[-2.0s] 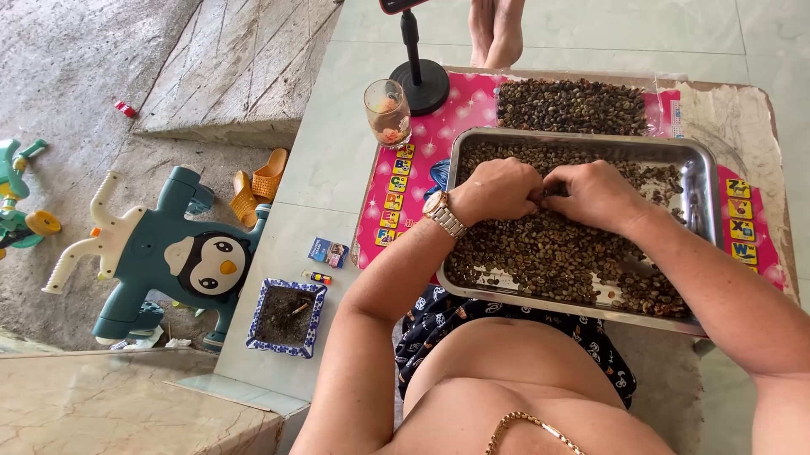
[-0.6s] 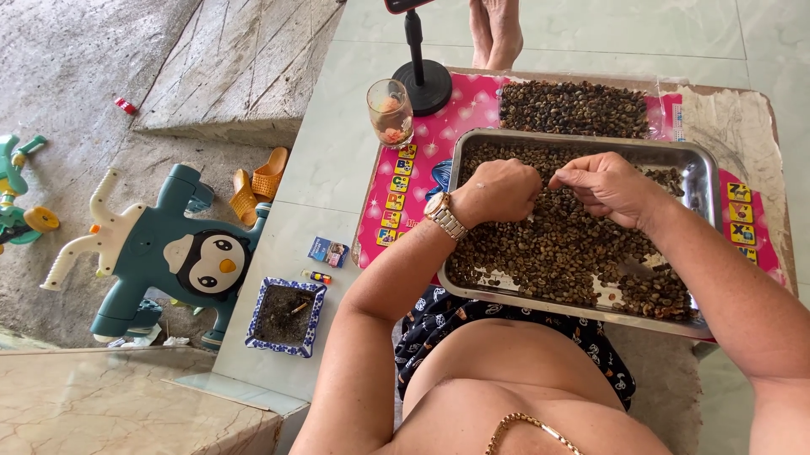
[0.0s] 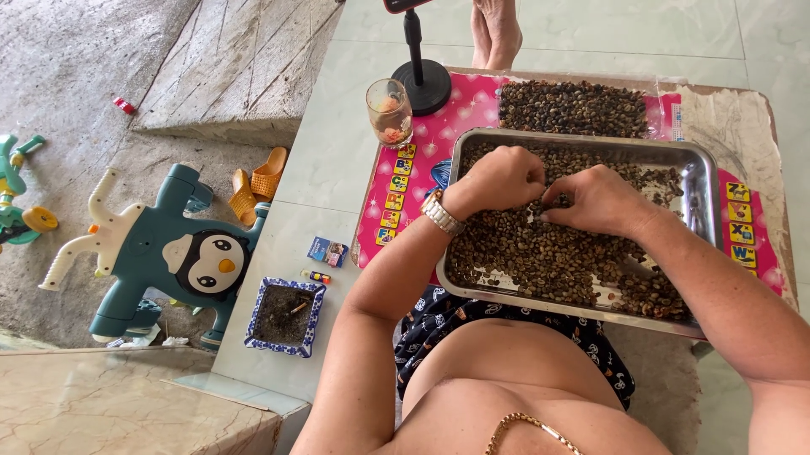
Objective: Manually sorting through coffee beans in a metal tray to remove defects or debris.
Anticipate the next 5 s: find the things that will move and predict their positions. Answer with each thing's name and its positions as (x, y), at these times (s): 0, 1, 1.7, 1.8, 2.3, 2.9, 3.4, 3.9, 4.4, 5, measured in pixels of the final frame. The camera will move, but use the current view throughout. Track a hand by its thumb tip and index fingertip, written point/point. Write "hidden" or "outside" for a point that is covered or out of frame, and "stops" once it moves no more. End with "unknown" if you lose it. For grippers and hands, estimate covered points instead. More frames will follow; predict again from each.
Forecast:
left hand: (535, 188)/(536, 190) (533, 211)/(514, 210) (538, 179)/(541, 188) (531, 176)/(538, 180) (532, 217)/(521, 218) (529, 196)/(518, 205) (530, 196)/(518, 204) (524, 192)/(525, 197) (529, 193)/(522, 196) (533, 205)/(523, 204)
right hand: (548, 214)/(549, 208) (560, 205)/(565, 199) (566, 199)/(579, 207) (563, 199)/(576, 206) (563, 190)/(564, 190) (559, 216)/(561, 211) (578, 181)/(574, 183) (564, 184)/(565, 191) (551, 222)/(551, 221) (548, 211)/(552, 208)

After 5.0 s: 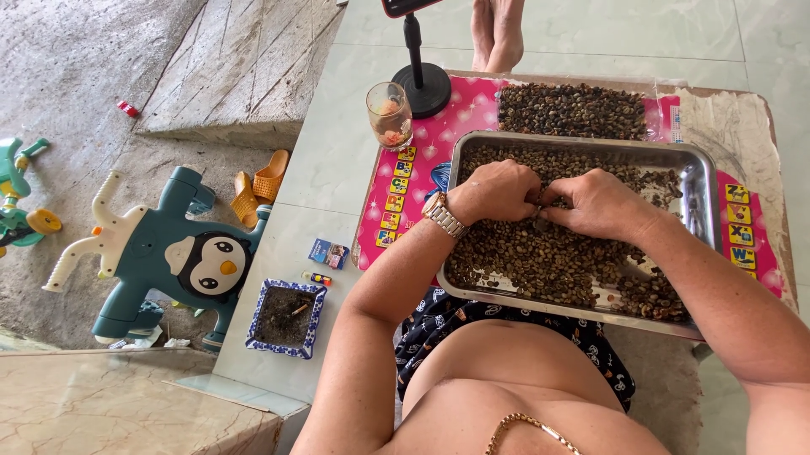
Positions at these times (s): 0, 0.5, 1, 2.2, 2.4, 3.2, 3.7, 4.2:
left hand: (532, 208)/(522, 206) (527, 227)/(517, 225) (531, 213)/(516, 215) (528, 210)/(521, 215) (526, 210)/(520, 215) (527, 208)/(520, 215) (530, 206)/(516, 213) (533, 198)/(522, 204)
right hand: (547, 213)/(550, 210) (548, 235)/(553, 229) (548, 212)/(556, 209) (556, 202)/(548, 203) (555, 202)/(548, 202) (558, 198)/(547, 201) stops

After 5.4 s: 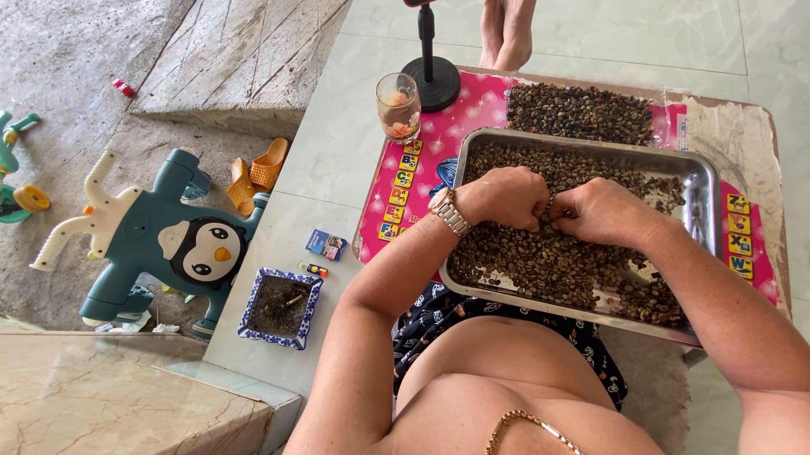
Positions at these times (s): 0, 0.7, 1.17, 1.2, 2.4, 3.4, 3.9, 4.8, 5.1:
left hand: (537, 226)/(529, 219) (531, 238)/(532, 224) (528, 214)/(530, 219) (529, 212)/(532, 217) (527, 220)/(529, 226) (558, 188)/(559, 189) (559, 198)/(557, 199) (528, 215)/(532, 219) (538, 193)/(546, 183)
right hand: (561, 227)/(562, 226) (581, 185)/(582, 191) (572, 192)/(561, 195) (570, 195)/(561, 198) (574, 169)/(571, 195) (584, 167)/(591, 197) (587, 165)/(592, 190) (578, 185)/(592, 198) (610, 182)/(592, 178)

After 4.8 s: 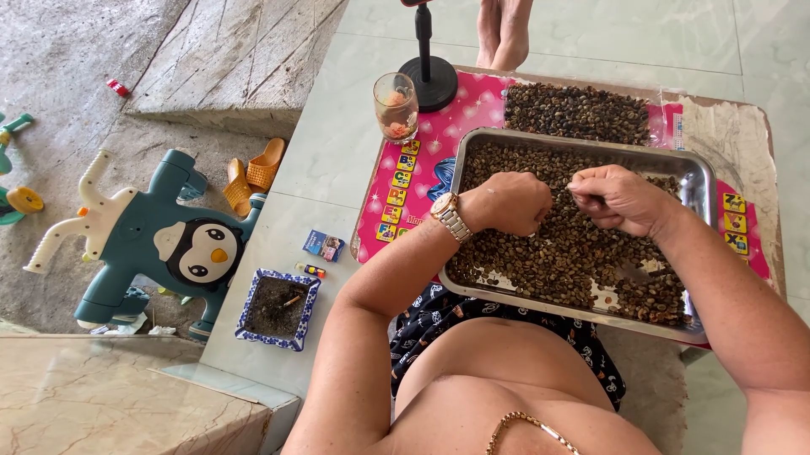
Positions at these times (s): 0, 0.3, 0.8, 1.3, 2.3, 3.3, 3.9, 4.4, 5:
left hand: (526, 215)/(529, 220) (535, 194)/(543, 184) (575, 183)/(551, 190) (555, 146)/(552, 152) (541, 224)/(550, 212) (558, 207)/(561, 208) (540, 230)/(550, 222) (540, 207)/(538, 210) (518, 241)/(530, 233)
right hand: (575, 185)/(589, 198) (607, 182)/(588, 179) (612, 130)/(622, 167) (606, 150)/(604, 134) (572, 219)/(565, 212) (562, 217)/(559, 208) (559, 222)/(559, 216) (560, 240)/(553, 233) (590, 250)/(583, 240)

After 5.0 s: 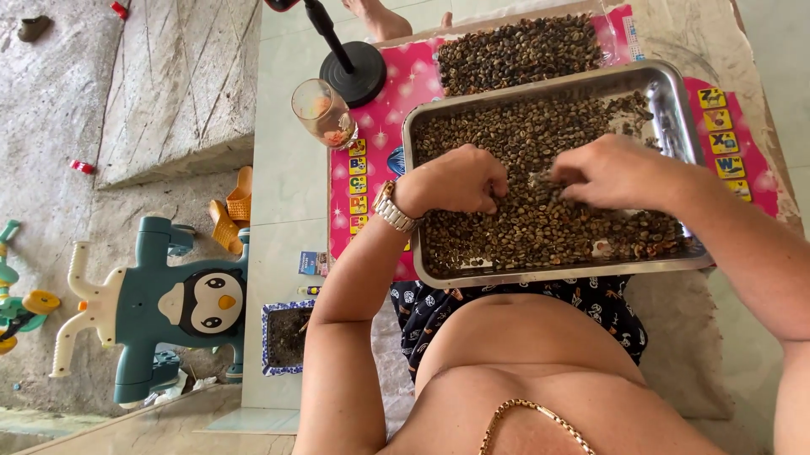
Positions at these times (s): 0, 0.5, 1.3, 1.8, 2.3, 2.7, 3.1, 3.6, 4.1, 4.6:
loose brown coffee beans: (534, 200) (530, 195) (526, 192) (528, 195) (530, 193) (527, 192) (524, 186) (525, 196) stops
left hand: (488, 208)/(499, 195) (482, 136)/(483, 139) (466, 143)/(477, 141) (464, 151)/(467, 149) (467, 123)/(467, 124) (478, 148)/(475, 149) (479, 241)/(455, 233) (466, 190)/(469, 196) (513, 201)/(505, 199) (502, 169)/(509, 164)
right hand: (566, 193)/(557, 184) (546, 132)/(536, 126) (505, 140)/(495, 142) (515, 152)/(514, 148) (497, 143)/(503, 144) (555, 153)/(549, 140) (595, 250)/(595, 234) (570, 197)/(552, 180) (555, 188)/(544, 183) (547, 171)/(539, 165)

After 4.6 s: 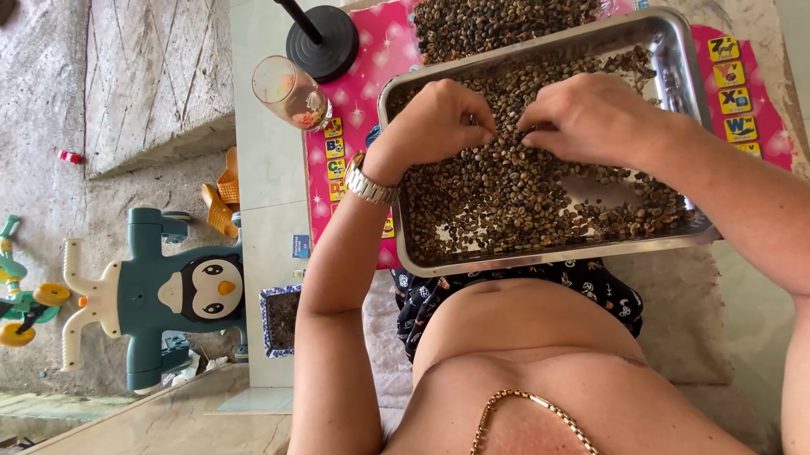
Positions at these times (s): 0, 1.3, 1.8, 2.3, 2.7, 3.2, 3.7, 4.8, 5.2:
loose brown coffee beans: (514, 167) (517, 164) (516, 164) (520, 165) (516, 171) (515, 167) (514, 159) (509, 146) (517, 159)
left hand: (484, 139)/(491, 134) (480, 105)/(473, 113) (491, 137)/(497, 131) (473, 133)/(477, 124) (488, 161)/(490, 150) (484, 129)/(488, 120) (438, 167)/(429, 172) (453, 135)/(452, 114) (479, 183)/(492, 149)
right hand: (536, 137)/(526, 130) (527, 94)/(525, 75) (527, 115)/(531, 118) (522, 125)/(517, 126) (513, 145)/(514, 141) (553, 79)/(544, 86) (527, 155)/(527, 150) (449, 304)/(476, 307) (477, 286)/(500, 286)

